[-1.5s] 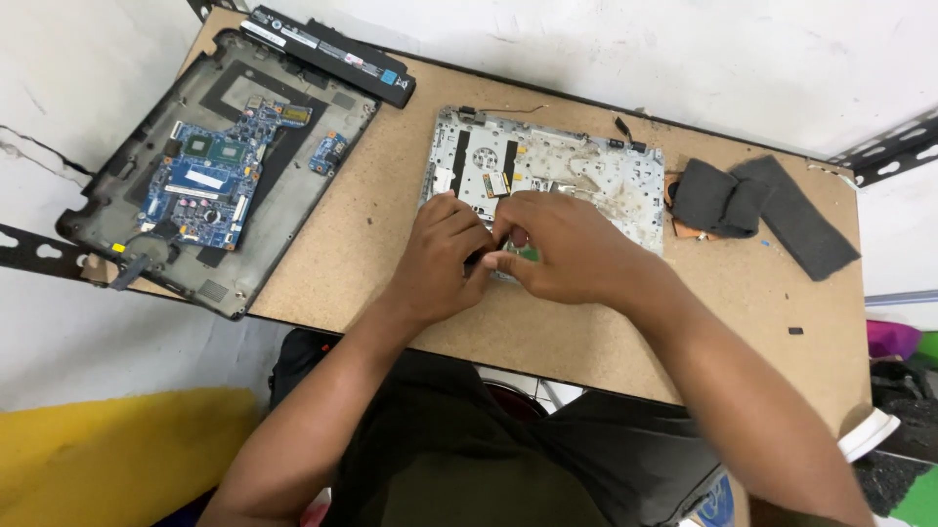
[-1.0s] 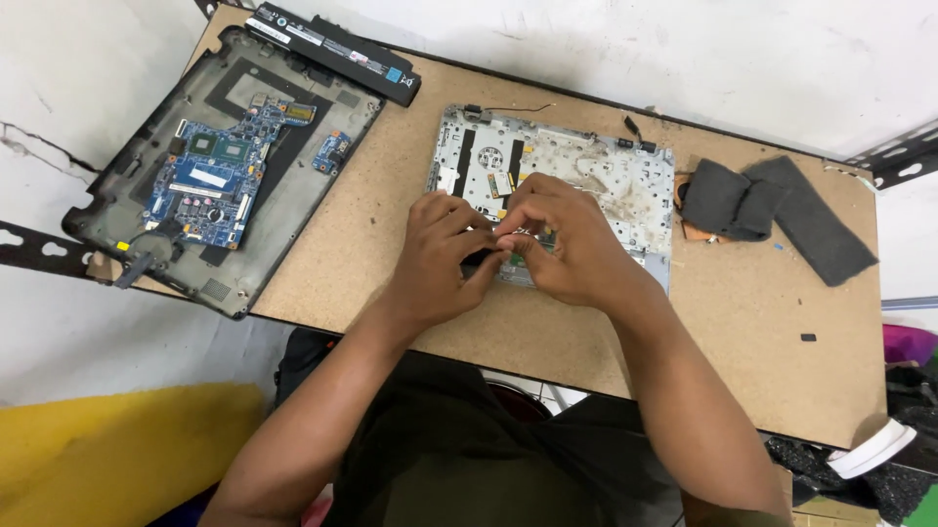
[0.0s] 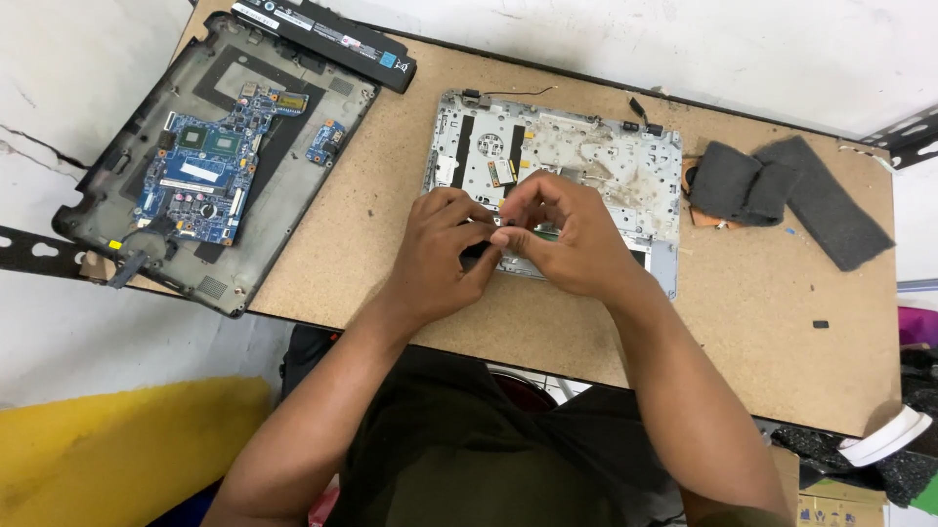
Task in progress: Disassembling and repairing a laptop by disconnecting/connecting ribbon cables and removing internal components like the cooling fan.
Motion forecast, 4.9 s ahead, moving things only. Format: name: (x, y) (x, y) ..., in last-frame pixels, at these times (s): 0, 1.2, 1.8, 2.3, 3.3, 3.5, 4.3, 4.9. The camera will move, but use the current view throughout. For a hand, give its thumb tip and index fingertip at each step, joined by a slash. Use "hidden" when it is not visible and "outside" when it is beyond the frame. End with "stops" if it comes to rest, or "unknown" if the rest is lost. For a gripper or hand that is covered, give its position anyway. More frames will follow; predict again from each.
thin silver metal bracket: hidden (547, 272) (536, 269) (535, 270) (534, 269) (536, 267) (545, 264) (582, 271)
thin white wire: hidden (520, 221) (497, 223) stops
left hand: (504, 244)/(499, 243) (492, 252)/(504, 246) (514, 275)/(510, 257) (510, 273)/(510, 260) (510, 273)/(509, 256) (514, 276)/(513, 249) (513, 272)/(518, 236) (549, 273)/(558, 254)
right hand: (491, 239)/(499, 219) (541, 202)/(535, 190) (555, 283)/(563, 270) (558, 284)/(562, 273) (561, 282)/(555, 265) (561, 283)/(557, 266) (583, 283)/(578, 263) (621, 293)/(609, 271)

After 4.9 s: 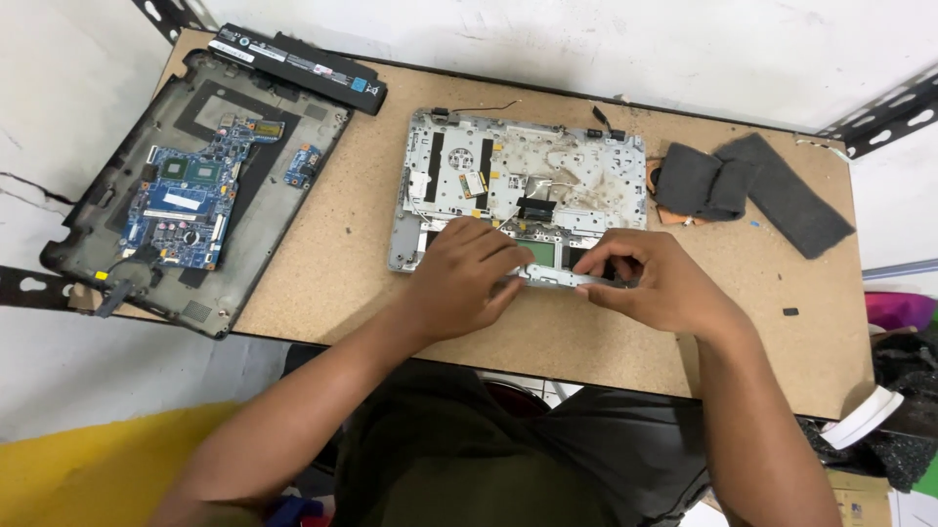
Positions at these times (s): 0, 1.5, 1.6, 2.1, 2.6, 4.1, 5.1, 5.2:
thin silver metal bracket: (554, 275) (596, 257) (595, 257) (598, 248) (602, 242) (598, 233) (578, 197) (578, 198)
small black screwdriver: hidden hidden hidden (708, 239) (708, 239) (708, 239) (686, 236) (688, 238)
left hand: (523, 279)/(530, 260) (562, 247)/(560, 243) (561, 245)/(559, 241) (552, 239)/(559, 236) (550, 232)/(551, 238) (545, 230)/(545, 234) (536, 199)/(532, 209) (536, 200)/(533, 209)
right hand: (592, 293)/(580, 273) (690, 238)/(682, 230) (693, 242)/(680, 234) (695, 242)/(688, 233) (652, 280)/(641, 264) (649, 270)/(640, 257) (687, 243)/(695, 245) (683, 247)/(700, 249)

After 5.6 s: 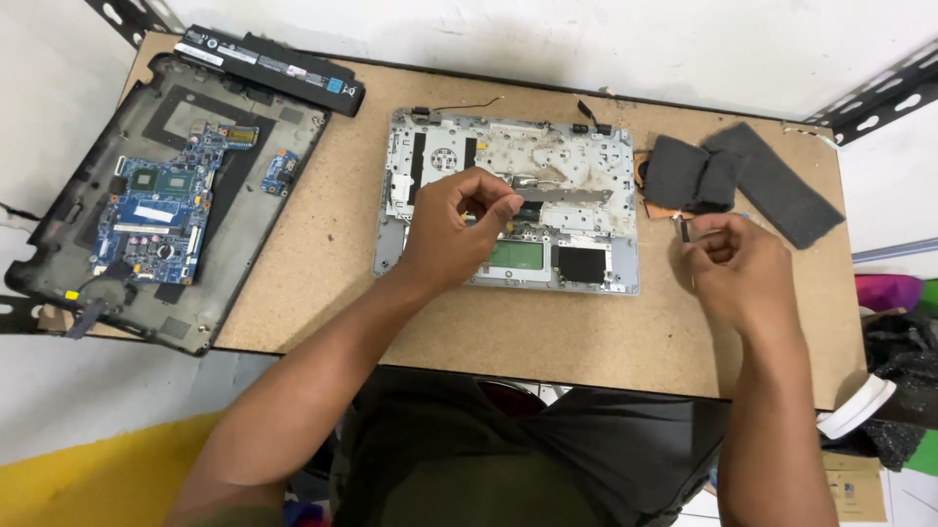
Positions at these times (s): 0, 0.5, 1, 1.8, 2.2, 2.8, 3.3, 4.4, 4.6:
small black screwdriver: (686, 239) (619, 231) (581, 245) (576, 248) (574, 250) (580, 257) hidden (696, 230) (715, 232)
right hand: (697, 249)/(687, 234) (624, 238)/(620, 220) (584, 248)/(588, 234) (581, 251)/(587, 237) (579, 255)/(586, 240) (588, 253)/(571, 244) (561, 279)/(560, 276) (676, 241)/(673, 244) (702, 238)/(697, 252)

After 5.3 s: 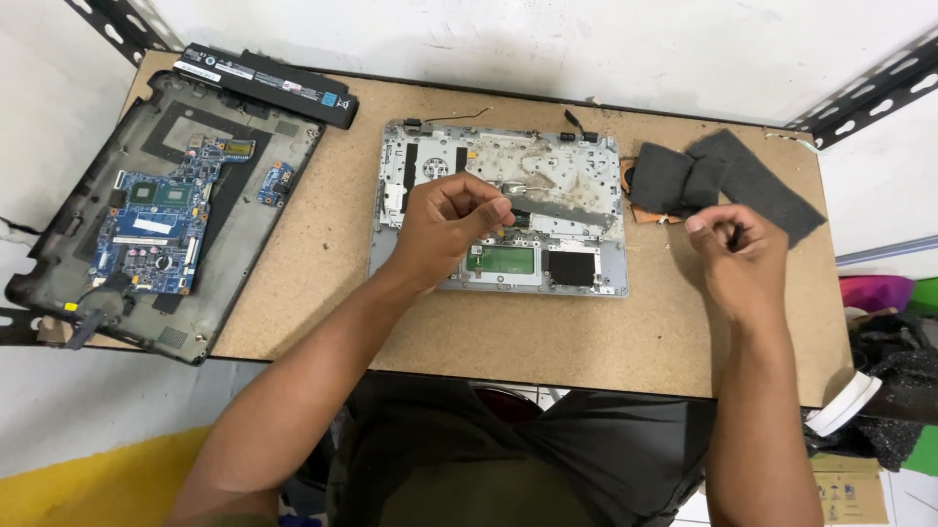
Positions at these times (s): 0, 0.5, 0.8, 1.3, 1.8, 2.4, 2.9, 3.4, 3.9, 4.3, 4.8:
thin silver metal bracket: (558, 211) (570, 248) (573, 252) (573, 252) (628, 218) (709, 160) (716, 160) (714, 161) (706, 163) (655, 190) (643, 215)
small black screwdriver: (684, 253) (671, 269) (674, 262) (672, 261) (706, 251) (767, 247) (772, 245) (772, 244) (765, 246) (736, 245) (743, 244)
left hand: (507, 205)/(506, 208) (533, 236)/(533, 232) (530, 251)/(531, 238) (527, 256)/(533, 239) (534, 254)/(535, 238) (555, 257)/(571, 255) (642, 240)/(667, 238) (665, 250)/(667, 252) (659, 234)/(670, 221) (611, 191)/(630, 155) (606, 215)/(607, 207)
right hand: (690, 222)/(691, 227) (608, 277)/(605, 259) (608, 269)/(607, 258) (608, 269)/(609, 256) (641, 240)/(644, 227) (720, 201)/(729, 196) (729, 198)/(735, 196) (729, 198)/(736, 196) (726, 200)/(731, 199) (685, 215)/(691, 208) (701, 212)/(687, 209)

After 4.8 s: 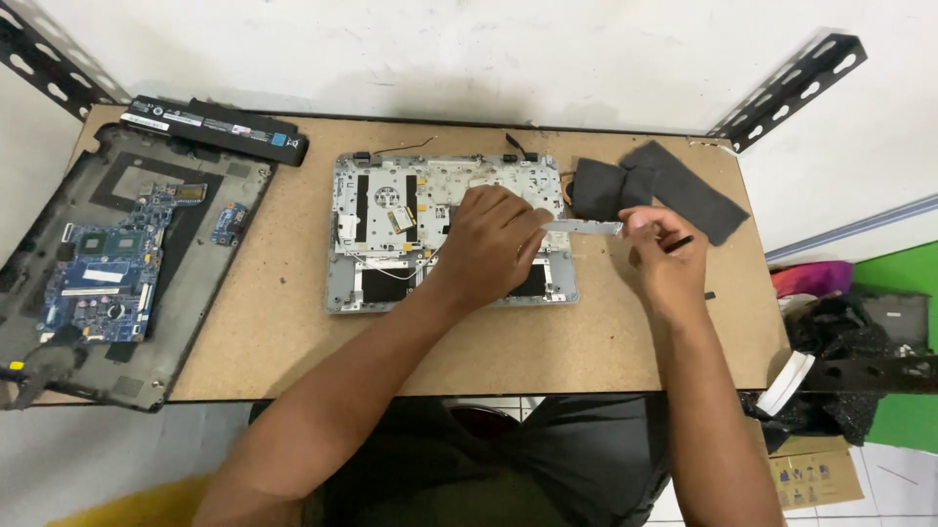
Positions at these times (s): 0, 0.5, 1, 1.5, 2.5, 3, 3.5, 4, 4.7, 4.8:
small black screwdriver: (674, 244) (687, 238) (675, 224) (672, 224) (660, 228) (639, 242) (642, 230) (661, 226) (652, 230) (652, 229)
left hand: (547, 228)/(548, 221) (543, 227)/(542, 213) (547, 222)/(547, 210) (548, 223)/(548, 213) (562, 246)/(562, 235) (555, 245)/(560, 231) (544, 235)/(551, 221) (544, 236)/(552, 223) stops
right hand: (634, 218)/(623, 216) (674, 208)/(653, 225) (654, 220)/(645, 216) (647, 221)/(643, 215) (630, 220)/(632, 211) (618, 229)/(638, 195) (618, 221)/(633, 220) (651, 220)/(638, 211) (629, 220)/(629, 214) (634, 222)/(630, 215)

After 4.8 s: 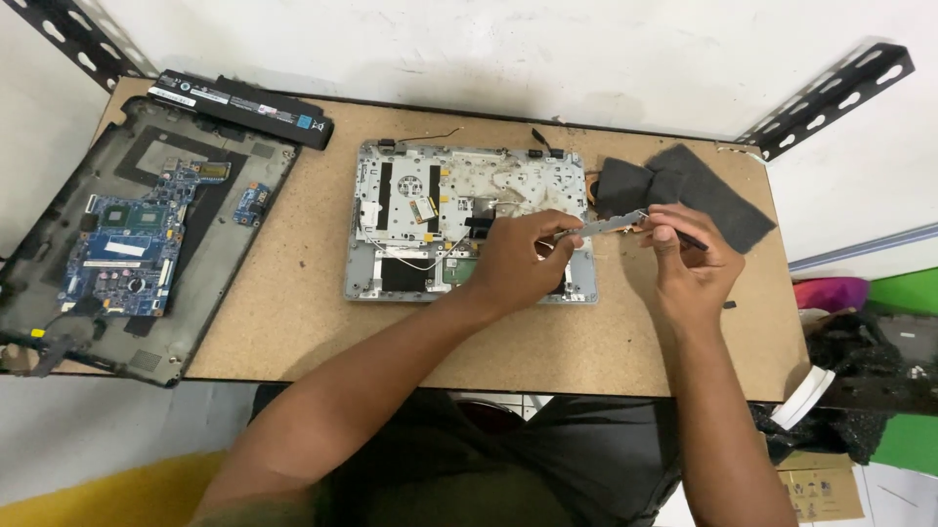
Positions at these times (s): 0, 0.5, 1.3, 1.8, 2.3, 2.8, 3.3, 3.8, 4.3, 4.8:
thin silver metal bracket: (605, 224) (600, 234) (604, 249) (595, 253) (590, 248) (598, 251) (594, 241) (600, 241) (597, 216) (577, 222)
small black screwdriver: (679, 233) (660, 234) (671, 237) (653, 248) (648, 248) (646, 250) (634, 256) (629, 253) (634, 248) (622, 228)
left hand: (571, 238)/(584, 223) (576, 241)/(589, 230) (580, 250)/(592, 240) (577, 247)/(588, 242) (572, 242)/(582, 235) (583, 246)/(584, 238) (596, 248)/(591, 245) (601, 279)/(597, 257) (579, 249)/(583, 233) (582, 250)/(571, 219)
right hand: (661, 224)/(657, 217) (641, 224)/(643, 216) (663, 233)/(648, 230) (643, 236)/(625, 241) (638, 235)/(621, 242) (625, 237)/(620, 241) (605, 248)/(610, 248) (605, 246)/(614, 243) (599, 243)/(613, 238) (593, 226)/(594, 218)

